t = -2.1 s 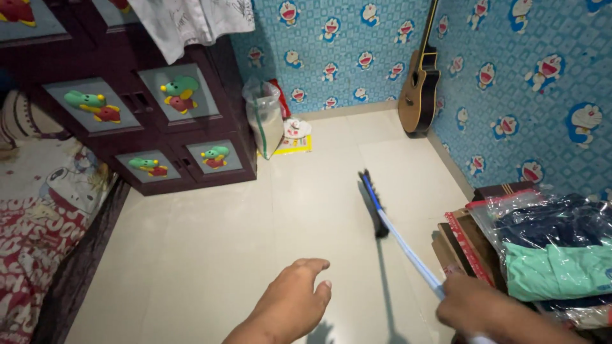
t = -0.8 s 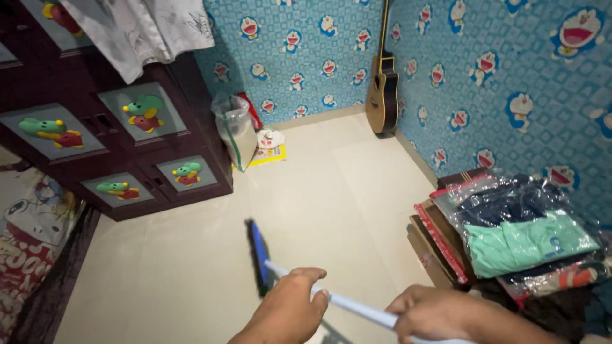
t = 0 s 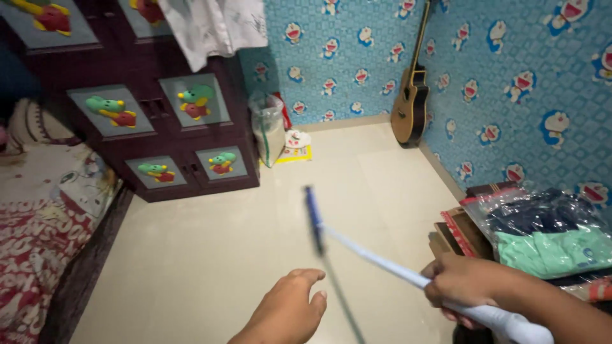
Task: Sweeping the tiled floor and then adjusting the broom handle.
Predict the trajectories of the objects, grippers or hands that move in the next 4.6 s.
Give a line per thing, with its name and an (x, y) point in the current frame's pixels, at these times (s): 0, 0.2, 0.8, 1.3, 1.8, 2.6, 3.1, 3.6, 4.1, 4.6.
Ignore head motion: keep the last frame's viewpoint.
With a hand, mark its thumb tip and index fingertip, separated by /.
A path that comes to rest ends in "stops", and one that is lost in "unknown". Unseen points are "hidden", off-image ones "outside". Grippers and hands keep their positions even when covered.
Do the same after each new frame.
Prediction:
blue broom with pale handle: (373, 257) (317, 292) (363, 296) (289, 321) (353, 294) (438, 240) (289, 308) (352, 300) (289, 310) (227, 321)
left hand: (321, 294)/(317, 275) (299, 315)/(298, 292) outside/(282, 319) (345, 325)/(359, 308) (349, 295)/(354, 295) (444, 243)/(434, 215) (338, 306)/(348, 294) (363, 298)/(375, 275) (371, 319)/(376, 317) (298, 313)/(306, 303)
right hand: (434, 300)/(436, 303) (392, 330)/(382, 326) outside (376, 317)/(368, 316) (380, 248)/(380, 259) (471, 191)/(470, 203) (369, 268)/(368, 285) (389, 257)/(389, 281) (322, 316)/(333, 323) (306, 294)/(308, 315)

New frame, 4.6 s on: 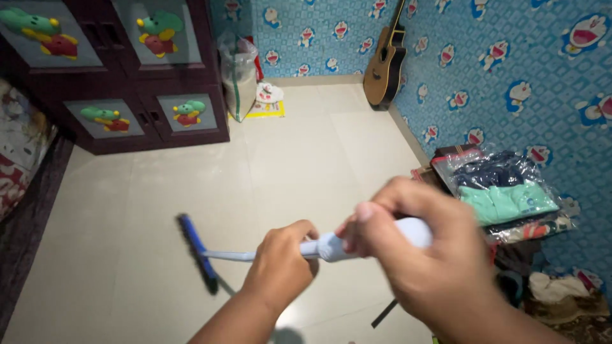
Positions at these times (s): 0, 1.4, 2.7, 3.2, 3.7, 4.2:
blue broom with pale handle: (247, 256) (376, 167) (363, 187) (458, 175) (390, 163) (407, 145)
left hand: (311, 251)/(319, 241) (424, 184)/(422, 174) (400, 218)/(406, 207) (459, 185)/(462, 185) (413, 172)/(420, 164) (448, 165)/(450, 166)
right hand: (363, 211)/(361, 235) (448, 150)/(445, 164) (437, 229)/(423, 235) (468, 152)/(459, 146) (470, 129)/(465, 138) (435, 166)/(442, 174)

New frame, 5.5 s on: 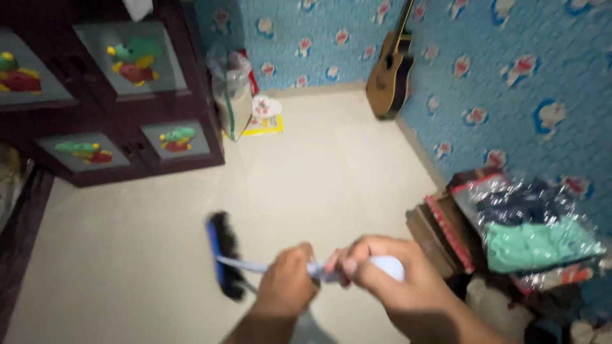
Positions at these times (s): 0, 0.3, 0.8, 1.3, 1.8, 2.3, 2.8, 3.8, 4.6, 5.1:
blue broom with pale handle: (256, 268) (297, 220) (366, 193) (366, 163) (396, 156) (369, 159) (434, 123) (394, 110) (314, 115) (394, 77)
left hand: (320, 264)/(313, 264) (363, 213)/(360, 204) (406, 214)/(405, 211) (395, 160)/(395, 155) (434, 149)/(430, 151) (395, 162)/(396, 161) (455, 145)/(447, 150) (424, 132)/(423, 126) (351, 121)/(353, 120) (429, 98)/(424, 102)
right hand: (349, 266)/(351, 283) (430, 178)/(440, 181) (427, 190)/(426, 194) (480, 117)/(476, 120) (464, 122)/(464, 137) (480, 110)/(469, 129) (466, 134)/(460, 137) (449, 101)/(445, 102) (421, 65)/(413, 78) (433, 78)/(439, 83)

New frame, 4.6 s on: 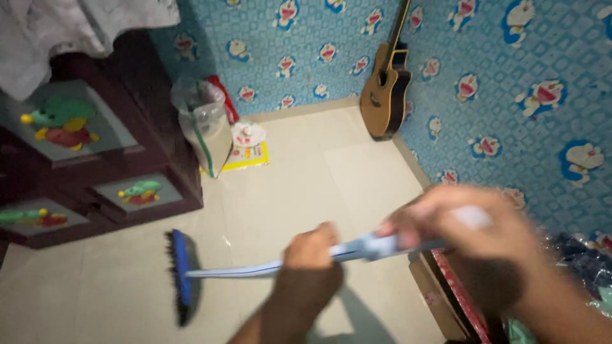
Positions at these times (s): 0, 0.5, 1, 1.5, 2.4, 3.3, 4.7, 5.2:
blue broom with pale handle: (268, 269) (387, 189) (383, 193) (456, 137) (475, 104) (439, 127) (331, 154) (389, 120)
left hand: (329, 248)/(331, 248) (437, 208)/(430, 211) (420, 195)/(420, 191) (494, 159)/(488, 152) (510, 109)/(525, 93) (493, 131)/(495, 118) (365, 168)/(366, 163) (435, 101)/(438, 90)
right hand: (427, 216)/(415, 231) (445, 217)/(454, 221) (528, 148)/(519, 152) (515, 149)/(514, 164) (508, 112)/(498, 111) (497, 126)/(491, 136) (410, 122)/(404, 139) (495, 78)/(488, 89)

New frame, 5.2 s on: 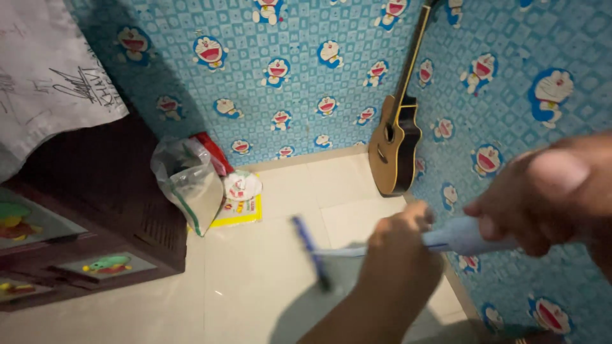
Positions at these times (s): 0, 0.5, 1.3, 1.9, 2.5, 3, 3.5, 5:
blue broom with pale handle: (354, 251) (357, 216) (385, 151) (324, 220) (315, 202) (225, 309) (239, 343) outside
left hand: (417, 240)/(421, 225) (413, 229)/(405, 219) (445, 162)/(441, 161) (371, 207)/(368, 200) (380, 200)/(379, 198) (288, 287)/(293, 277) (322, 293)/(323, 286) outside
right hand: (511, 209)/(501, 217) (454, 202)/(446, 212) (456, 132)/(442, 145) (418, 145)/(413, 162) (365, 185)/(371, 197) (328, 255)/(328, 271) (306, 308)/(308, 324) outside

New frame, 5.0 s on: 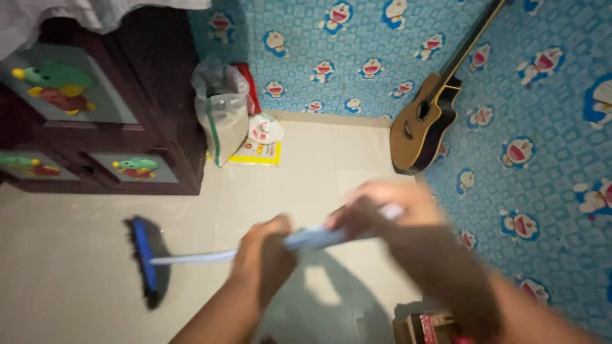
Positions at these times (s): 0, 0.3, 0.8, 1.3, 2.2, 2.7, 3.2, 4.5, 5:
blue broom with pale handle: (224, 255) (306, 238) (246, 277) (372, 299) (390, 331) (329, 331) outside outside outside
left hand: (287, 245)/(289, 241) (380, 210)/(384, 206) (310, 256)/(312, 254) (432, 267)/(435, 262) (464, 317)/(459, 315) (406, 317)/(401, 314) (287, 333)/(287, 332) outside outside
right hand: (352, 211)/(349, 233) (550, 92)/(538, 144) (363, 243)/(353, 273) outside outside/(605, 322) outside (417, 339)/(399, 338) outside outside

